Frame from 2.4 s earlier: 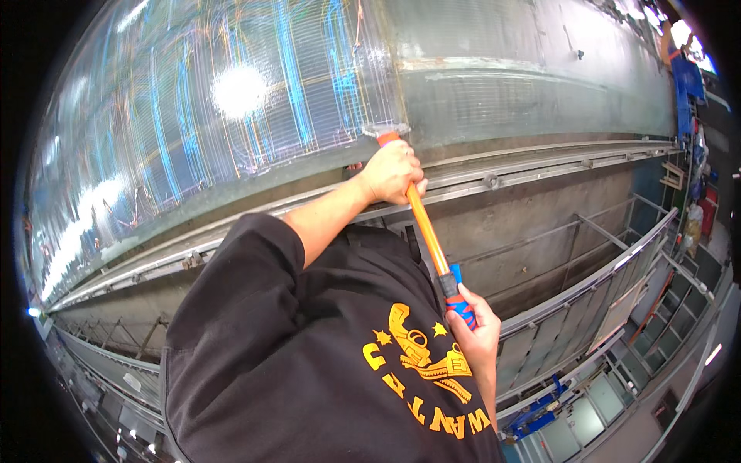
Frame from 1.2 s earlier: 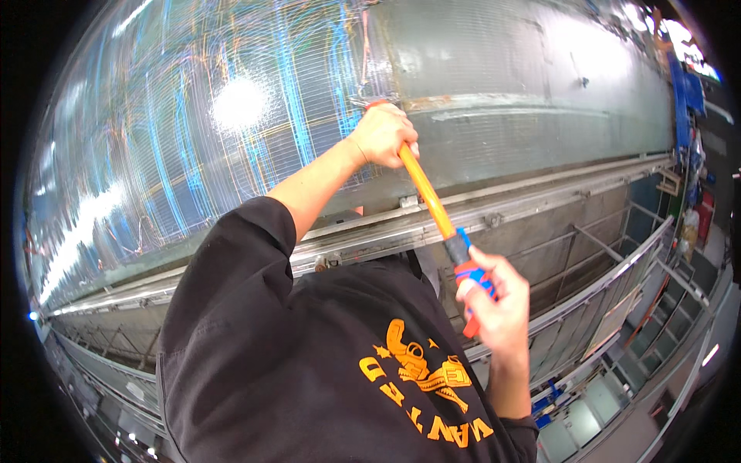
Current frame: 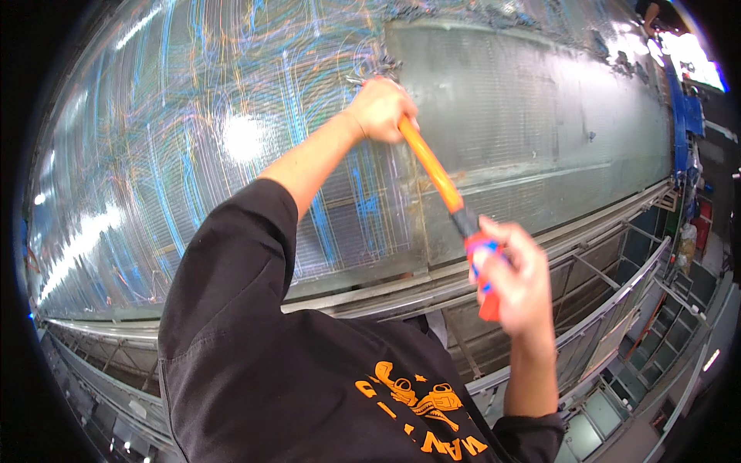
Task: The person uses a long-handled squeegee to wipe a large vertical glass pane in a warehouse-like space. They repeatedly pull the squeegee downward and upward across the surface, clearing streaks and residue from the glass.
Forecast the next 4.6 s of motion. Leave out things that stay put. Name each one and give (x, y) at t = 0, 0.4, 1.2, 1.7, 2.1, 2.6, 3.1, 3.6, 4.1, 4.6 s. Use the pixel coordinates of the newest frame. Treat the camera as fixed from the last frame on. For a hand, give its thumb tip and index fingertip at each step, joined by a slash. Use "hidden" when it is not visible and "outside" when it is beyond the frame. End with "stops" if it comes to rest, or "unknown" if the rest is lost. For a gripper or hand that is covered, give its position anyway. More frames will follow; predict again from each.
orange long-handled scraper with red and blue grips: (431, 166) (424, 239) (422, 201) (424, 139) (430, 119) (423, 227) (433, 343) (433, 327) (443, 345) (445, 335)
left hand: (405, 128)/(400, 123) (414, 200)/(401, 198) (407, 157)/(399, 156) (417, 117)/(408, 97) (420, 91)/(406, 91) (431, 198)/(414, 200) (440, 328)/(426, 324) (431, 309)/(424, 310) (436, 317)/(434, 318) (439, 314)/(437, 313)
right hand: (478, 255)/(476, 226) (459, 337)/(464, 313) (459, 296)/(462, 271) (468, 233)/(468, 206) (477, 177)/(472, 160) (451, 331)/(461, 296) (447, 408)/(457, 389) (451, 393)/(458, 375) (466, 398)/(471, 382) (469, 393)/(475, 376)

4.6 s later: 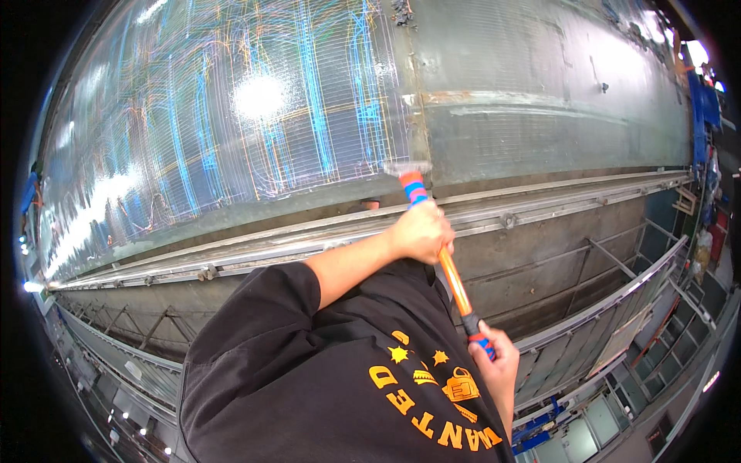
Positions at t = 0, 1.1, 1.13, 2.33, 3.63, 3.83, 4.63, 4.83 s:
orange long-handled scraper with red and blue grips: (448, 267) (460, 135) (458, 116) outside (443, 41) (465, 113) outside (488, 20)
left hand: (443, 247)/(440, 244) (450, 129)/(441, 122) (449, 115)/(440, 109) outside (433, 43)/(427, 38) (461, 108)/(457, 103) outside (480, 17)/(465, 16)
right hand: (474, 342)/(481, 321) (507, 230)/(508, 204) (509, 214)/(509, 188) outside/(457, 1) (498, 73)/(491, 70) (512, 189)/(510, 172) outside (541, 50)/(533, 49)

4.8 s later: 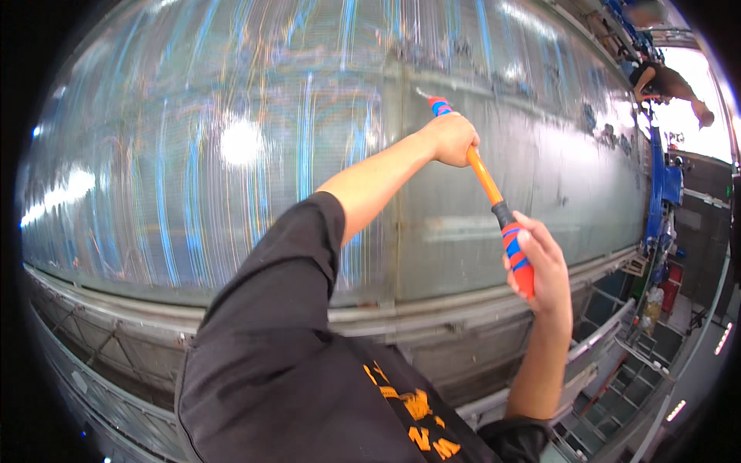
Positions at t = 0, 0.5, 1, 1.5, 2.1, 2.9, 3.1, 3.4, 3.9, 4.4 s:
orange long-handled scraper with red and blue grips: (482, 174) (449, 363) (440, 364) (445, 354) (444, 355) (456, 230) (455, 287) (437, 366) (444, 345) (448, 313)
left hand: (474, 155)/(461, 151) (445, 349)/(438, 335) (441, 345)/(422, 336) (443, 337)/(423, 324) (442, 321)/(426, 323) (444, 197)/(432, 195) (449, 248)/(435, 245) (436, 330)/(421, 331) (436, 300)/(426, 302) (441, 273)/(429, 275)
right hand: (519, 237)/(512, 220) (468, 423)/(469, 391) (475, 415)/(472, 386) (478, 415)/(479, 387) (475, 413)/(478, 390) (493, 319)/(494, 287) (478, 375)/(485, 339) (461, 429)/(465, 399) (463, 410)/(468, 378) (477, 390)/(480, 356)

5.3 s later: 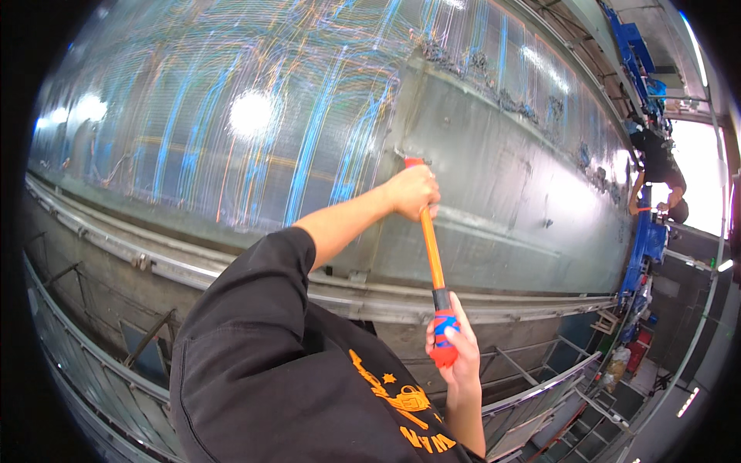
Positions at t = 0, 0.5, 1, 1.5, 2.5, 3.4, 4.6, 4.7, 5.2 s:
orange long-handled scraper with red and blue grips: (431, 245) (397, 354) (407, 333) (448, 177) (408, 331) (455, 156) (412, 323) (409, 342) (415, 321)
left hand: (434, 211)/(422, 204) (400, 326)/(383, 313) (404, 293)/(391, 293) (436, 155)/(428, 152) (406, 289)/(391, 288) (443, 136)/(436, 131) (415, 283)/(398, 283) (412, 296)/(396, 296) (413, 278)/(400, 277)
right hand: (446, 329)/(451, 295) (423, 424)/(424, 391) (437, 409)/(437, 373) (510, 239)/(494, 218) (436, 406)/(437, 370) (494, 212)/(484, 193) (433, 391)/(430, 361) (435, 404)/(431, 375) (448, 385)/(445, 358)

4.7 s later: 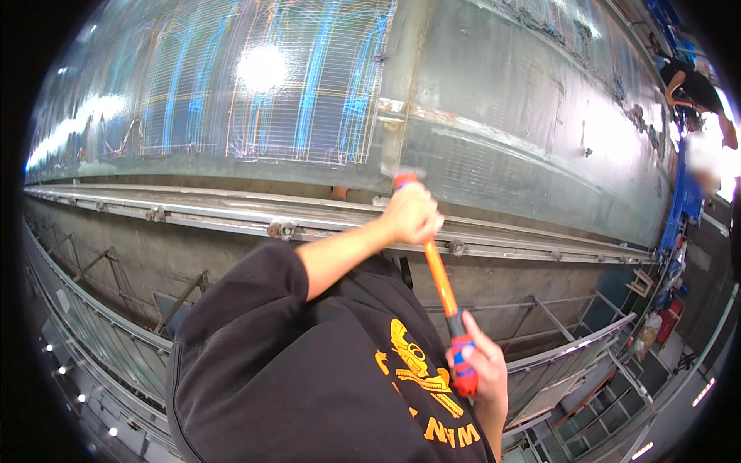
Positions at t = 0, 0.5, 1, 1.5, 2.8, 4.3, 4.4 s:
orange long-handled scraper with red and blue grips: (438, 270) (443, 241) (457, 165) (456, 143) (477, 155) (470, 261) (482, 219)
left hand: (441, 217)/(424, 218) (441, 193)/(426, 194) (455, 120)/(441, 124) (450, 105)/(437, 106) (479, 108)/(459, 111) (475, 225)/(455, 221) (483, 187)/(463, 183)
right hand: (466, 346)/(463, 311) (481, 320)/(479, 289) (508, 235)/(501, 217) (509, 214)/(500, 193) (493, 266)/(510, 228) (496, 344)/(500, 324) (515, 306)/(518, 285)

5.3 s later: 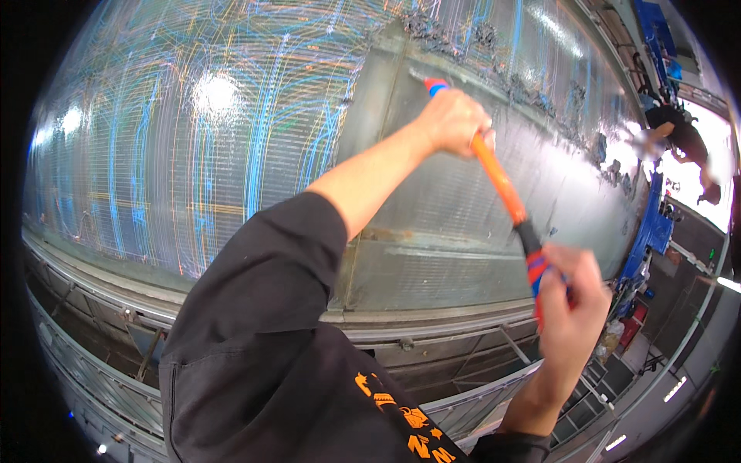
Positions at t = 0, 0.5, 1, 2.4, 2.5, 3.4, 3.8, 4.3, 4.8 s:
orange long-handled scraper with red and blue grips: (496, 175) (434, 321) (377, 384) (459, 146) (455, 130) (370, 386) (374, 371) (417, 220) (406, 249)
left hand: (489, 139)/(468, 137) (440, 287)/(421, 281) (372, 356)/(368, 341) (438, 103)/(427, 98) (435, 95)/(425, 90) (365, 340)/(349, 338) (364, 313)/(349, 315) (402, 162)/(389, 160) (404, 183)/(390, 177)
right hand: (549, 275)/(546, 255) (449, 405)/(460, 376) (399, 440)/(405, 419) (516, 271)/(515, 213) (514, 261)/(512, 204) (394, 449)/(396, 424) (405, 444)/(405, 414) (476, 363)/(475, 297) (419, 377)/(431, 322)

